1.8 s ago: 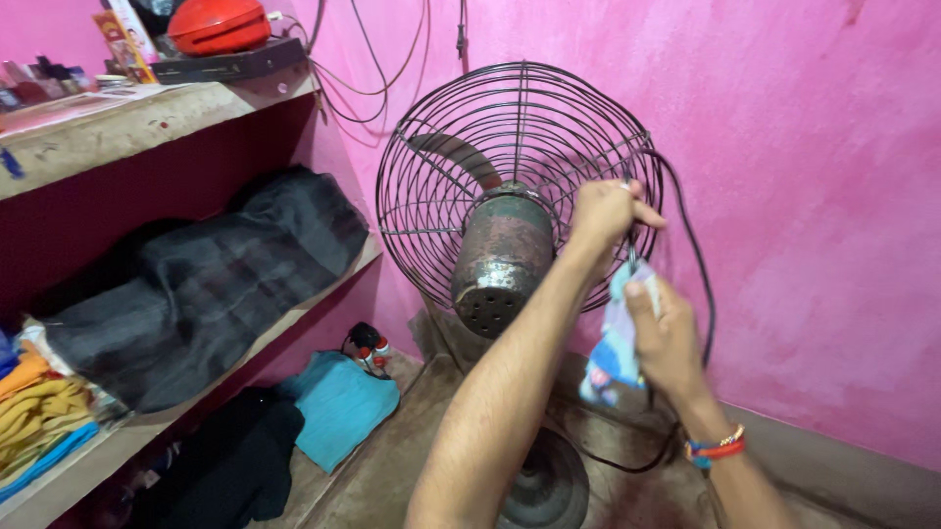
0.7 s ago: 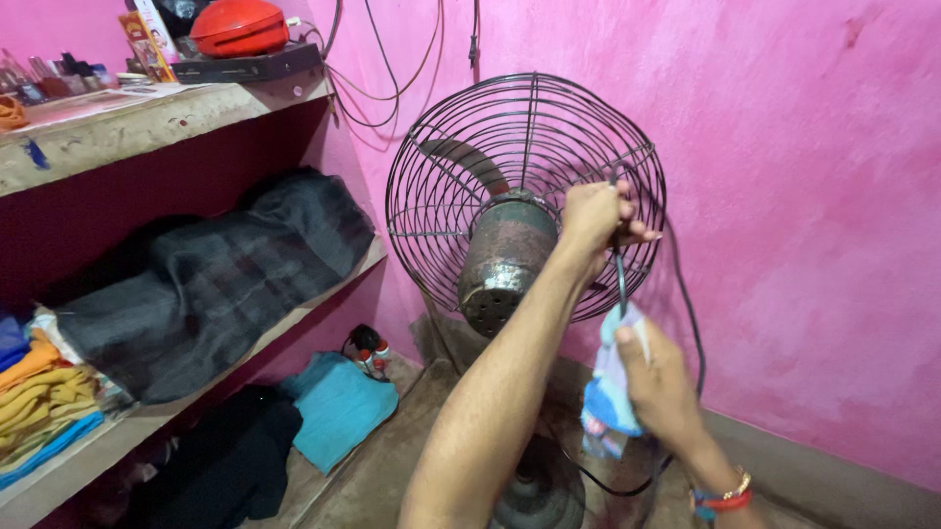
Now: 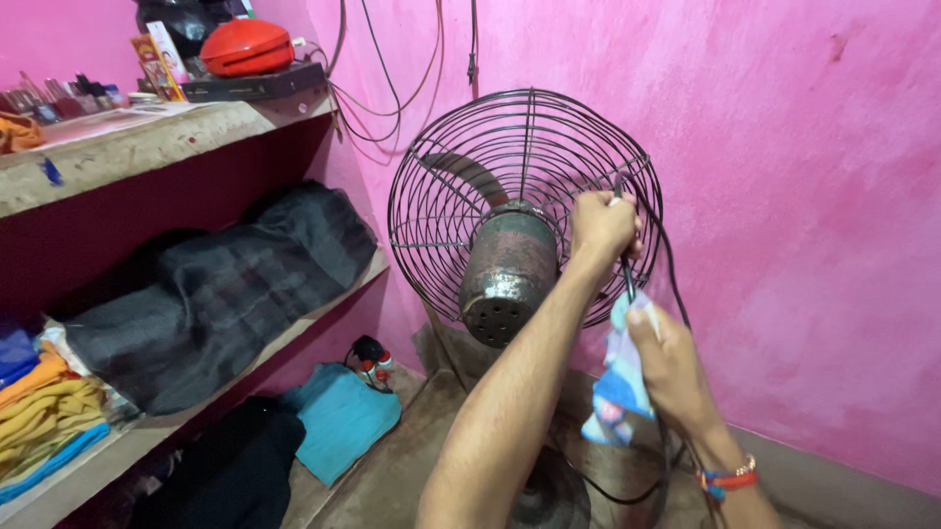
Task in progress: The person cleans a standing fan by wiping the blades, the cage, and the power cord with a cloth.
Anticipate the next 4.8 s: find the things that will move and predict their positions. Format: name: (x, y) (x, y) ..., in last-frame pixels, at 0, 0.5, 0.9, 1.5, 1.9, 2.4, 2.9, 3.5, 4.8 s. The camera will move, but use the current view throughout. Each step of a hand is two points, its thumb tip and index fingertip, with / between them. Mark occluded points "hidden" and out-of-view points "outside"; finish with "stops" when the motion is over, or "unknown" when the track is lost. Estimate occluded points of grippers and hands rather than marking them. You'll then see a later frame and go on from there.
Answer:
blue patterned cloth: (620, 375) (629, 326) (629, 403) (628, 374) (623, 345) (636, 338) (626, 378) (682, 394) (478, 234)
black power cord: (663, 238) (683, 219) (666, 235) (680, 247) (696, 227) (711, 216) (710, 221) (697, 198) (571, 92)
left hand: (626, 201)/(637, 209) (636, 201)/(651, 212) (620, 186)/(634, 201) (640, 198)/(656, 203) (645, 240)/(660, 234) (633, 220)/(651, 220) (631, 222)/(640, 209) (574, 187)/(588, 179) (377, 364)/(391, 354)
right hand: (637, 314)/(621, 332) (650, 253)/(630, 278) (635, 334)/(616, 353) (638, 320)/(629, 344) (640, 305)/(629, 322) (653, 276)/(633, 299) (641, 324)/(620, 340) (701, 366)/(695, 362) (476, 244)/(464, 191)

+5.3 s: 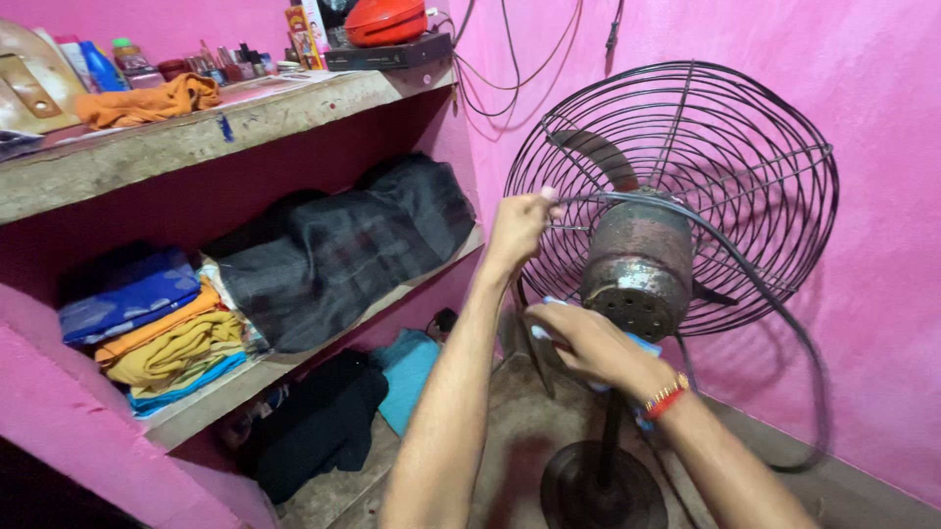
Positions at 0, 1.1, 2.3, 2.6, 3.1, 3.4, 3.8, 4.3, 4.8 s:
blue patterned cloth: (625, 344) (699, 211) (679, 441) (775, 347) (727, 259) (692, 264) (696, 246) (702, 274) (615, 398)
black power cord: (698, 220) (604, 203) (644, 209) (650, 206) (661, 198) (661, 207) (657, 204) (648, 212) (646, 212)
left hand: (560, 199)/(572, 217) (542, 286)/(522, 257) (662, 340)/(658, 333) (749, 368)/(745, 367) (701, 203)/(687, 233) (660, 189)/(643, 195) (624, 213)/(618, 208) (612, 219)/(608, 214) (584, 275)/(587, 278)
right hand: (549, 341)/(530, 311) (695, 217)/(682, 184) (670, 400)/(665, 401) (768, 305)/(761, 303) (738, 235)/(729, 225) (699, 253)/(699, 240) (706, 242)/(716, 221) (724, 269)/(726, 261) (644, 376)/(638, 351)

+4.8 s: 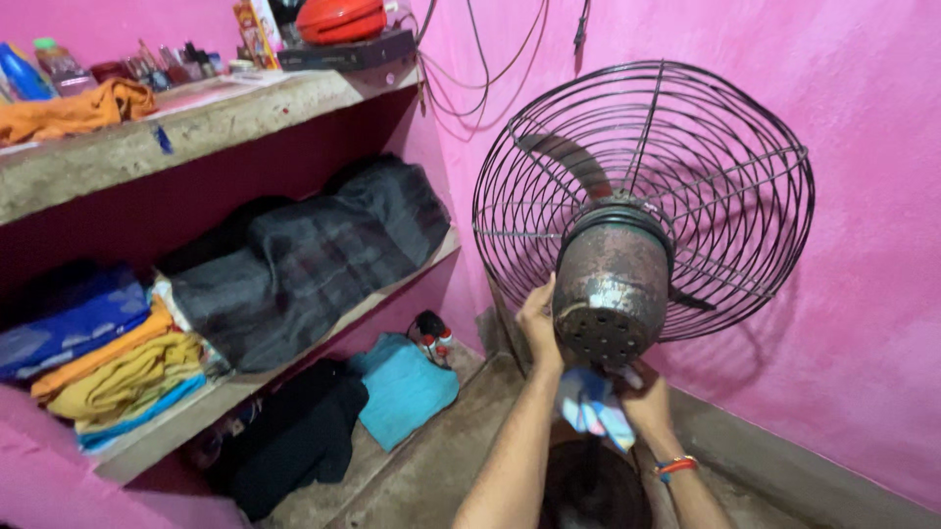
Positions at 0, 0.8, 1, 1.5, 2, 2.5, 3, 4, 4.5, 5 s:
blue patterned cloth: (595, 407) (734, 329) (757, 303) (685, 227) (741, 296) (692, 303) (671, 345) (662, 390) (706, 284) (671, 244)
black power cord: (617, 216) (617, 215) (636, 218) (612, 218) (626, 226) (626, 220) (623, 223) (618, 217) (626, 216) (571, 232)
left hand: (557, 284)/(560, 287) (564, 308)/(566, 293) (554, 251)/(557, 239) (693, 264)/(698, 267) (570, 215)/(573, 209) (565, 236)/(574, 220) (561, 268)/(559, 248) (570, 321)/(574, 305) (560, 253)/(561, 239) (563, 241)/(561, 240)
right hand: (624, 383)/(617, 358) (711, 304)/(730, 299) (741, 255)/(742, 252) (699, 201)/(694, 195) (741, 242)/(722, 236) (680, 254)/(681, 240) (679, 290)/(683, 286) (696, 369)/(704, 370) (703, 225)/(718, 195) (577, 246)/(555, 196)

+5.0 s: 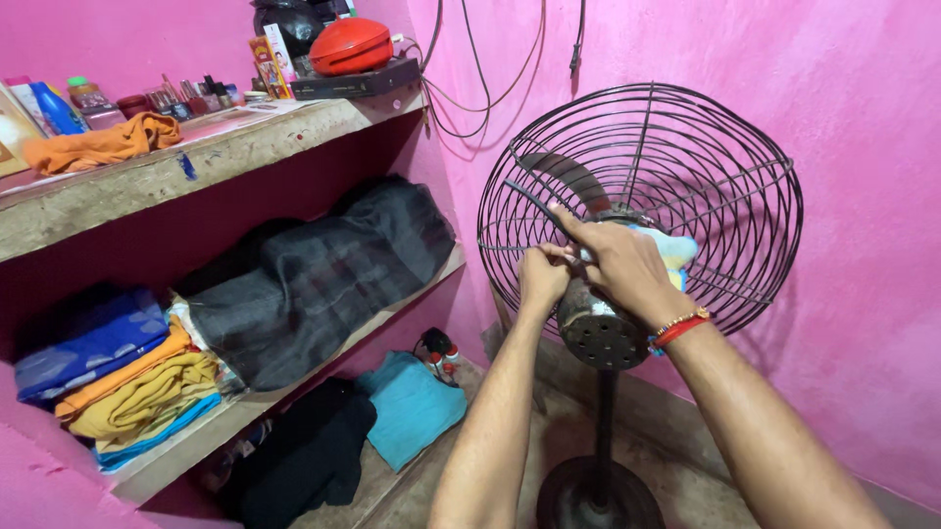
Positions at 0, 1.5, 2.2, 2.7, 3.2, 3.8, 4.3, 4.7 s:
blue patterned cloth: (670, 256) (650, 272) (695, 330) (689, 328) (688, 317) (693, 305) (685, 303) (679, 309)
black power cord: (576, 247) (589, 243) (628, 241) (625, 238) (626, 237) (613, 240) stops
left hand: (569, 255)/(567, 254) (568, 253)/(574, 249) (576, 259)/(574, 245) (578, 264)/(578, 244) (567, 267)/(571, 256) (556, 251)/(551, 281) (555, 267)/(554, 291) (553, 273)/(551, 297)
right hand: (583, 260)/(561, 213) (596, 243)/(600, 230) (685, 274)/(691, 250) (678, 275)/(679, 248) (676, 267)/(678, 247) (649, 240)/(649, 218) (628, 246)/(634, 228) (632, 250)/(635, 231)

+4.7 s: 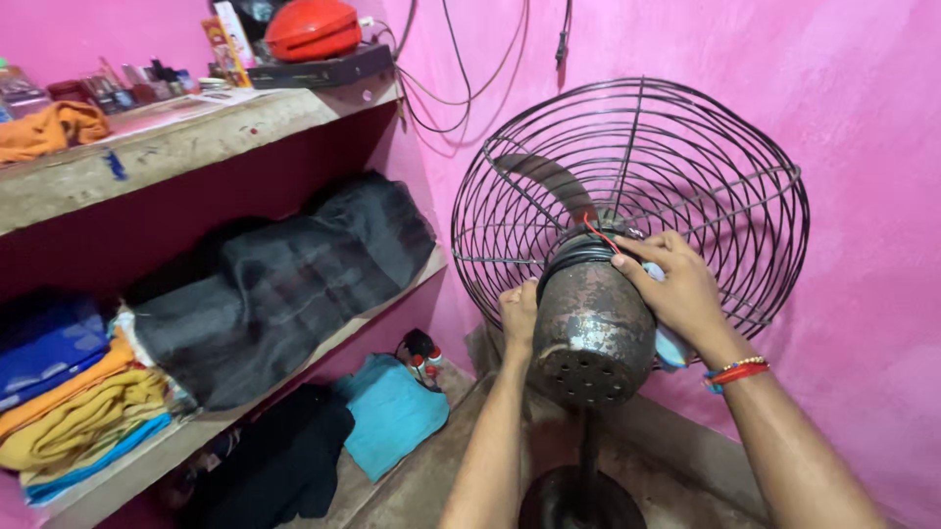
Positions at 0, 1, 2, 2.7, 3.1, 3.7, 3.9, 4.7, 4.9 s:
blue patterned cloth: (666, 331) (686, 264) (751, 223) (753, 253) (770, 283) (764, 292) (768, 320) (482, 451) (485, 432)
black power cord: (588, 251) (620, 253) (632, 257) (621, 275) (626, 285) (637, 284) (630, 278) (537, 247) (537, 247)
black metal standing fan: (612, 242) (612, 250) (612, 251) (630, 261) (652, 276) (671, 276) (670, 288) (586, 267) (586, 266)
left hand: (530, 281)/(528, 307) (641, 283)/(597, 226) (644, 303)/(612, 251) (606, 309)/(594, 228) (599, 306)/(598, 222) (626, 302)/(625, 251) (637, 310)/(620, 264) (524, 253)/(518, 211) (508, 248)/(508, 218)
right hand: (614, 263)/(617, 241) (719, 244)/(730, 207) (783, 153)/(774, 147) (812, 178)/(802, 159) (848, 214)/(832, 214) (862, 231)/(849, 231) (870, 263)/(848, 252) (529, 377)/(507, 329) (502, 369)/(478, 323)

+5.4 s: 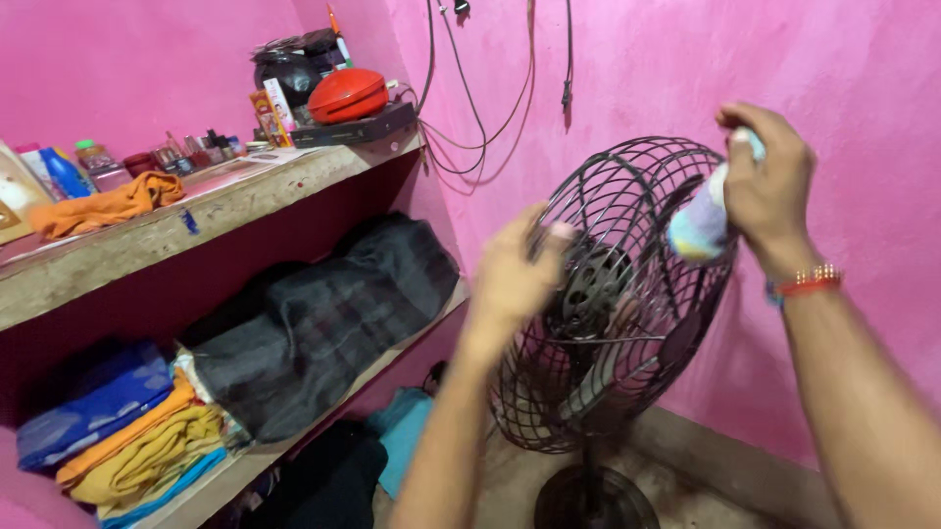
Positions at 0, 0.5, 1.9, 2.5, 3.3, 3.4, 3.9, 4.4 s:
blue patterned cloth: (704, 217) (694, 238) (647, 269) (658, 259) (617, 217) (607, 235) (592, 228) (678, 239)
black metal standing fan: (606, 298) (598, 300) (628, 296) (617, 284) (622, 294) (620, 293) stops
left hand: (563, 232)/(541, 209) (600, 252)/(533, 204) (512, 204)/(509, 184) (556, 183)/(547, 150) (566, 179)/(576, 162) (556, 175)/(551, 149) (555, 167)/(552, 173) (552, 169)/(552, 172)
right hand: (743, 136)/(726, 109) (677, 150)/(662, 151) (651, 171)/(656, 170) (659, 164)/(692, 150) (594, 155)/(610, 143) (572, 163)/(578, 155) (575, 173)/(579, 163) (686, 171)/(689, 172)

